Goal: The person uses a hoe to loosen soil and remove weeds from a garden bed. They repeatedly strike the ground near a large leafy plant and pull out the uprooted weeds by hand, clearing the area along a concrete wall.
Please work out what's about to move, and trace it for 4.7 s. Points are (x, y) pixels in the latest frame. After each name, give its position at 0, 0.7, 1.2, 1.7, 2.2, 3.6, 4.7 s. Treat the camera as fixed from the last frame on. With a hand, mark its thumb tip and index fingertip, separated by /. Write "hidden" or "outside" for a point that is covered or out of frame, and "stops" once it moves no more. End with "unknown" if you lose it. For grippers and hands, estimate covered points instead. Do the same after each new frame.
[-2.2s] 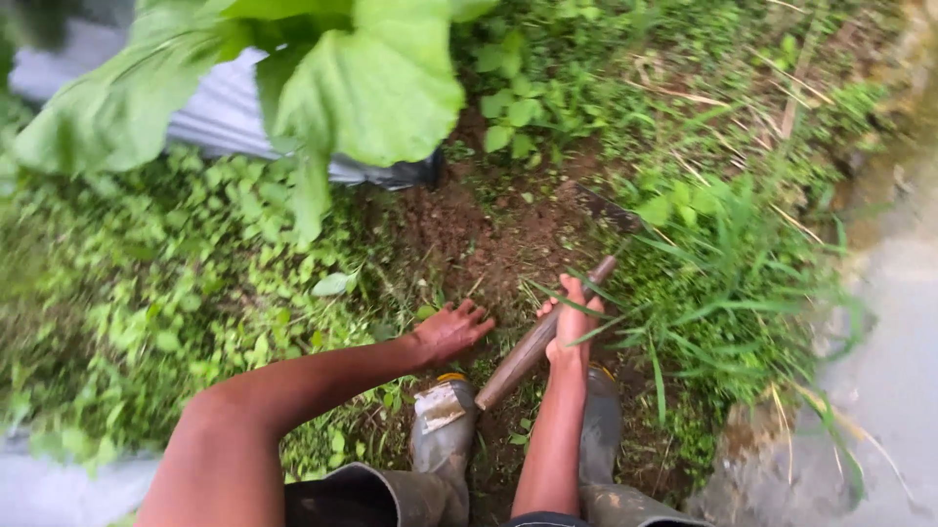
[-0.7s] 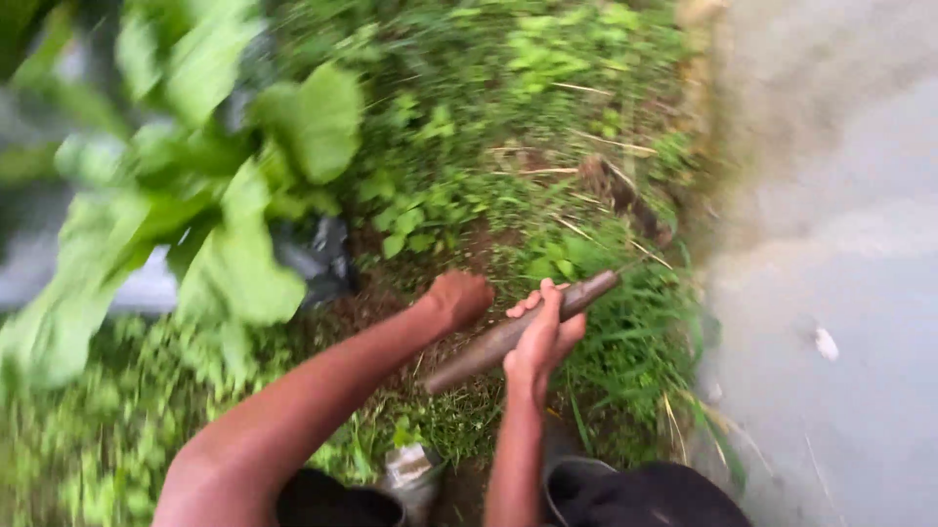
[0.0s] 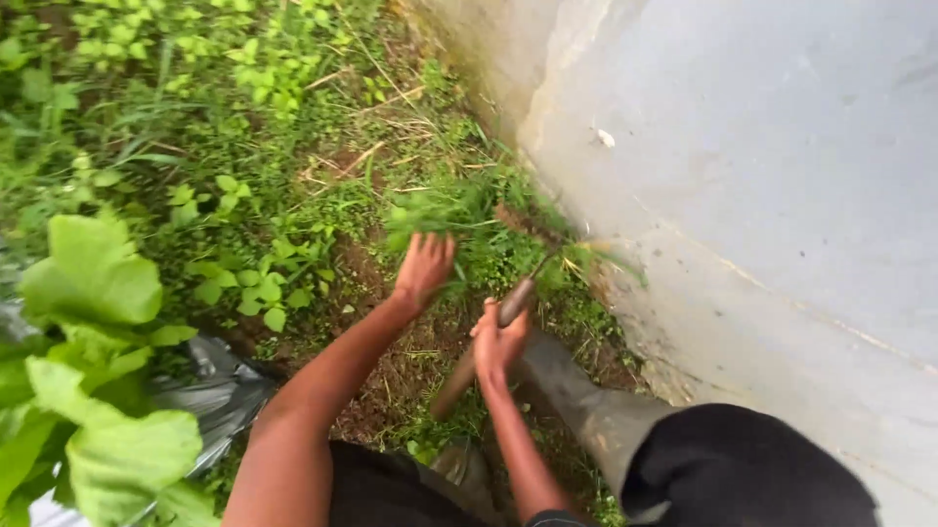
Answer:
wooden-handled hand hoe: (510, 307) (503, 327) (501, 327) (479, 321) (491, 333) (494, 330) (486, 341)
left hand: (448, 262)/(457, 240) (436, 269)/(437, 263) (448, 278)/(440, 286) (437, 280)/(432, 287) (436, 285)/(429, 294) (437, 289)/(436, 288) (430, 265)/(423, 249)
right hand: (489, 298)/(492, 301) (495, 314)/(494, 321) (490, 310)/(481, 321) (475, 315)/(475, 321) (478, 322)/(473, 333) (488, 312)/(486, 320) (478, 325)/(478, 329)

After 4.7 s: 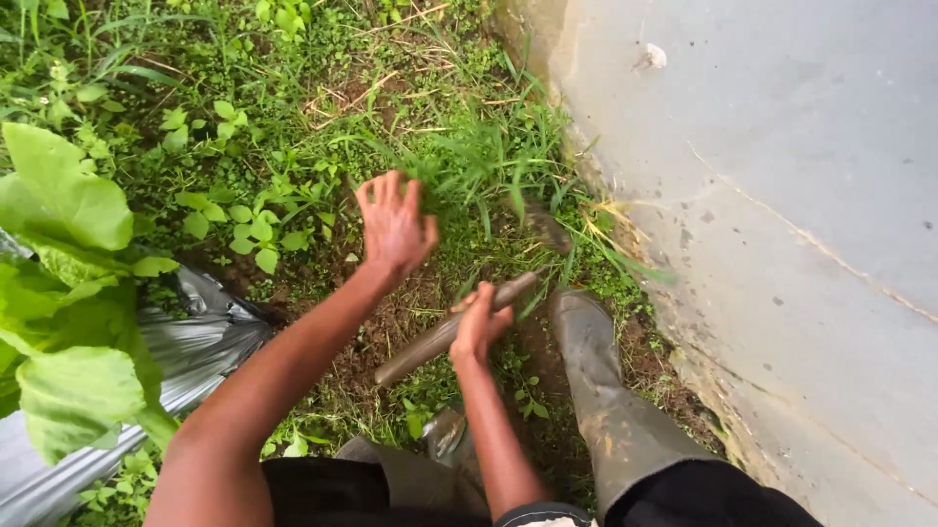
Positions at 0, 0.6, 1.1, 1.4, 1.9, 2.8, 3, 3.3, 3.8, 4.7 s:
wooden-handled hand hoe: (490, 303) (524, 265) (506, 271) (455, 302) (451, 319) (421, 359) (439, 340) (483, 317) (505, 304) (486, 305)
clump of long green grass weeds: (462, 168) (471, 181) (468, 190) (465, 191) (463, 199) (437, 201) (431, 203) (476, 188) (472, 194) (459, 194)
left hand: (431, 212)/(424, 193) (453, 225)/(439, 205) (446, 231)/(443, 242) (438, 241)/(437, 249) (431, 245)/(433, 249) (402, 245)/(402, 244) (391, 251)/(393, 241) (461, 272)/(452, 226) (449, 256)/(449, 249) (439, 256)/(438, 246)
right hand: (482, 285)/(482, 289) (519, 239)/(518, 248) (492, 251)/(493, 258) (446, 286)/(447, 293) (438, 309)/(438, 317) (420, 343)/(420, 348) (433, 328)/(433, 334) (474, 301)/(472, 306) (497, 284)/(497, 286) (480, 285)/(478, 290)

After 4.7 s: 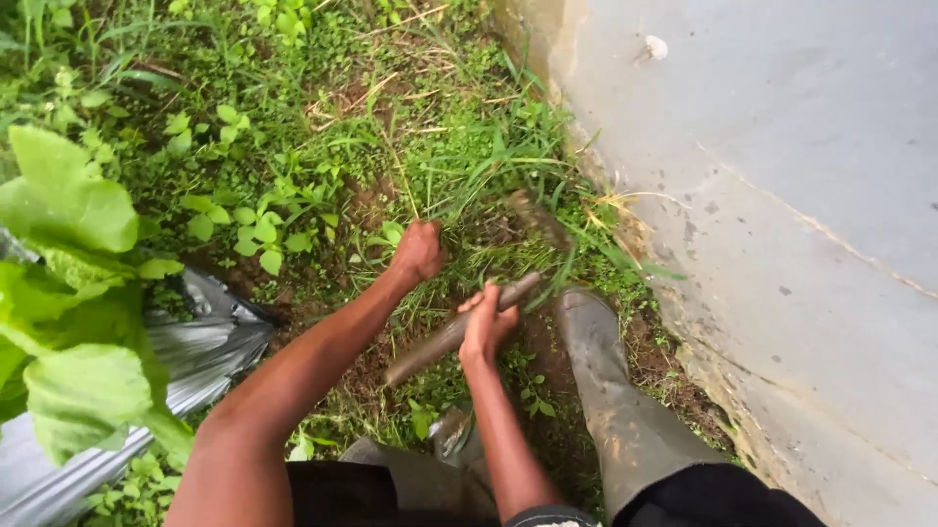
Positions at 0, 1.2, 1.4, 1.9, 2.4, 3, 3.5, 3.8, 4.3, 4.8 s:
wooden-handled hand hoe: (491, 305) (531, 282) (543, 269) (529, 217) (518, 229) (509, 238) (524, 236) (500, 254) (510, 253) (518, 250)
clump of long green grass weeds: (462, 195) (490, 168) (490, 168) (483, 142) (469, 166) (481, 182) (464, 178) (460, 169) (457, 186) (451, 196)
left hand: (443, 257)/(441, 247) (495, 256)/(496, 253) (514, 233)/(525, 221) (469, 186)/(472, 149) (470, 190)/(470, 194) (463, 198)/(461, 196) (456, 201)/(456, 198) (454, 202)/(453, 197) (443, 199)/(445, 197) (447, 209)/(447, 205)
right hand: (485, 285)/(482, 290) (517, 273)/(519, 276) (524, 258)/(528, 259) (510, 215)/(514, 218) (499, 220)/(501, 225) (498, 229)/(500, 232) (510, 224)/(515, 228) (486, 248)/(486, 250) (500, 246)/(497, 252) (503, 230)/(504, 234)

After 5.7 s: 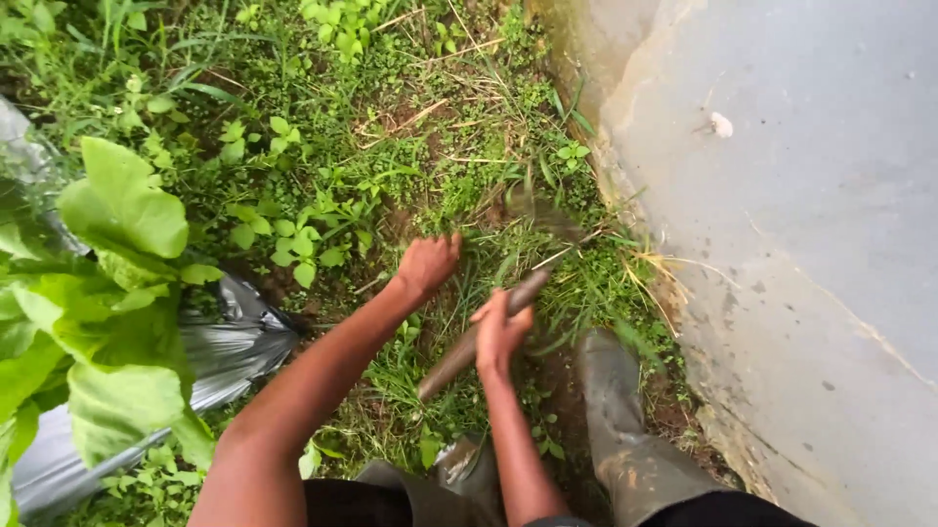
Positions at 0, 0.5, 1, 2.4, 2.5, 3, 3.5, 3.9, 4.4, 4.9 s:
wooden-handled hand hoe: (510, 303) (512, 312) (641, 344) (590, 346) (599, 344) (586, 351) (581, 352) (581, 351) (587, 346) (602, 349)
clump of long green grass weeds: (457, 246) (473, 285) hidden hidden hidden hidden hidden hidden hidden hidden
tuft of yellowish dry grass: (652, 269) (652, 269) (652, 269) (506, 249) (506, 253) (499, 262) (497, 261) (492, 262) (467, 274) (412, 245)
left hand: (443, 254)/(448, 250) (472, 260)/(463, 237) (605, 348)/(627, 336) (534, 264)/(543, 256) (535, 265)/(546, 258) (535, 269)/(543, 266) (537, 273)/(543, 270) (532, 282)/(539, 278) (517, 293)/(523, 289) (579, 314)/(586, 273)
right hand: (497, 292)/(497, 294) (498, 305)/(499, 308) (611, 331)/(611, 334) (572, 350)/(585, 342) (578, 349)/(588, 345) (564, 355)/(587, 348) (560, 357)/(581, 351) (567, 350)/(584, 344) (573, 343)/(585, 338) (589, 346)/(607, 346)

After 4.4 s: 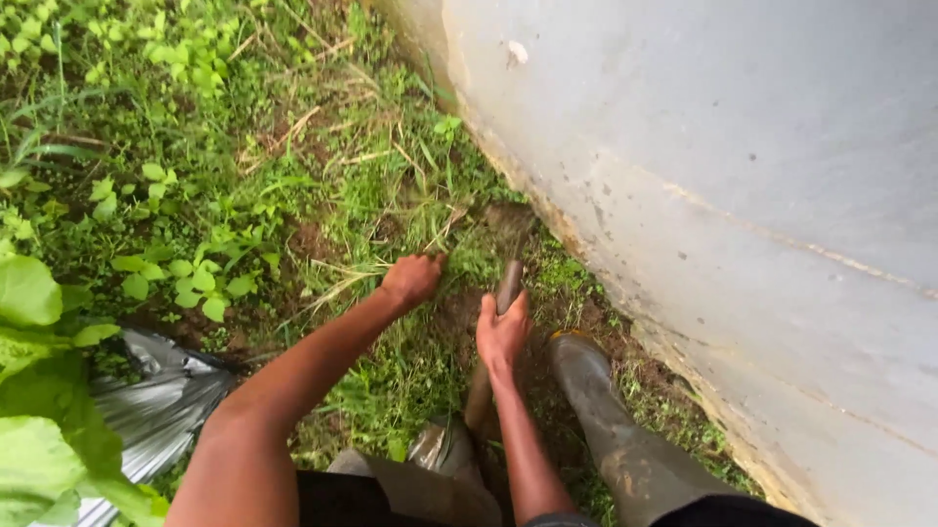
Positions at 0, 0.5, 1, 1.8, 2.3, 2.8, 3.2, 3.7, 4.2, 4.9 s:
wooden-handled hand hoe: (504, 300) (520, 300) (520, 297) (482, 324) (489, 315) (493, 265) (480, 278) (492, 266) (495, 278) (496, 280)
tuft of yellowish dry grass: (378, 268) (313, 252) stops
left hand: (432, 272)/(439, 268) (491, 274)/(486, 234) (478, 254)/(478, 261) (428, 257)/(427, 257) (485, 244)/(495, 227) (454, 217)/(454, 210) (455, 227)/(456, 222) (457, 233)/(460, 226) (460, 238)/(459, 238) (460, 242)/(460, 238)
right hand: (489, 301)/(501, 294) (506, 300)/(525, 297) (502, 301)/(525, 294) (471, 305)/(472, 314) (478, 306)/(481, 307) (466, 269)/(485, 265) (467, 277)/(491, 266) (468, 268)/(492, 255) (477, 285)/(503, 269) (478, 289)/(497, 278)

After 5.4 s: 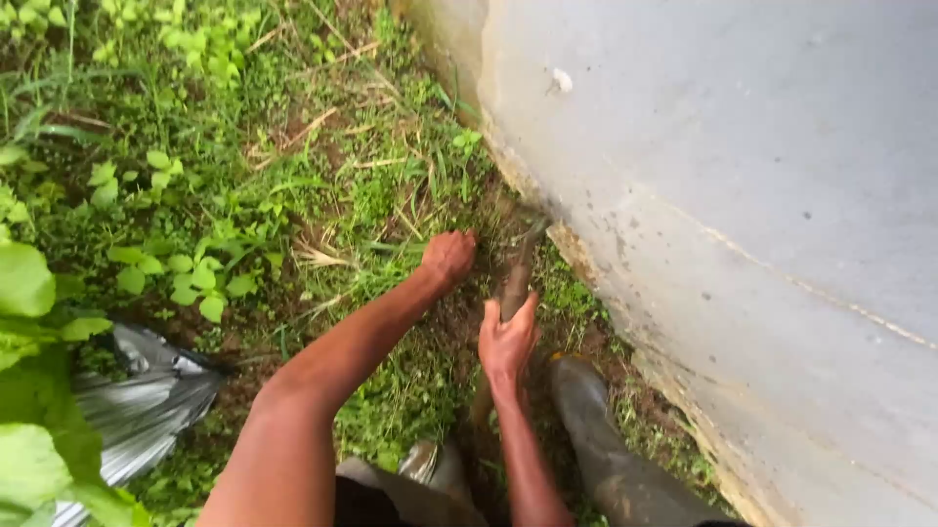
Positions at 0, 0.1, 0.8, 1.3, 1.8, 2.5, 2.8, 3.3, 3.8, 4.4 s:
wooden-handled hand hoe: (511, 299) (518, 290) (510, 299) (508, 303) (496, 291) (505, 284) (497, 291) (488, 290) (486, 292) (472, 324)
left hand: (464, 250)/(463, 247) (465, 250)/(464, 246) (466, 249)/(464, 248) (459, 252)/(457, 249) (449, 245)/(448, 244) (436, 258)/(431, 260) (452, 250)/(431, 220) (436, 269)/(443, 262) (439, 269)/(443, 271) (435, 279)/(439, 273)
right hand: (493, 301)/(523, 289) (495, 297)/(519, 285) (486, 303)/(505, 297) (492, 306)/(510, 297) (485, 294)/(495, 281) (484, 287)/(492, 276) (481, 296)/(484, 293) (481, 268)/(474, 287) (472, 278)/(465, 295) (459, 304)/(455, 328)

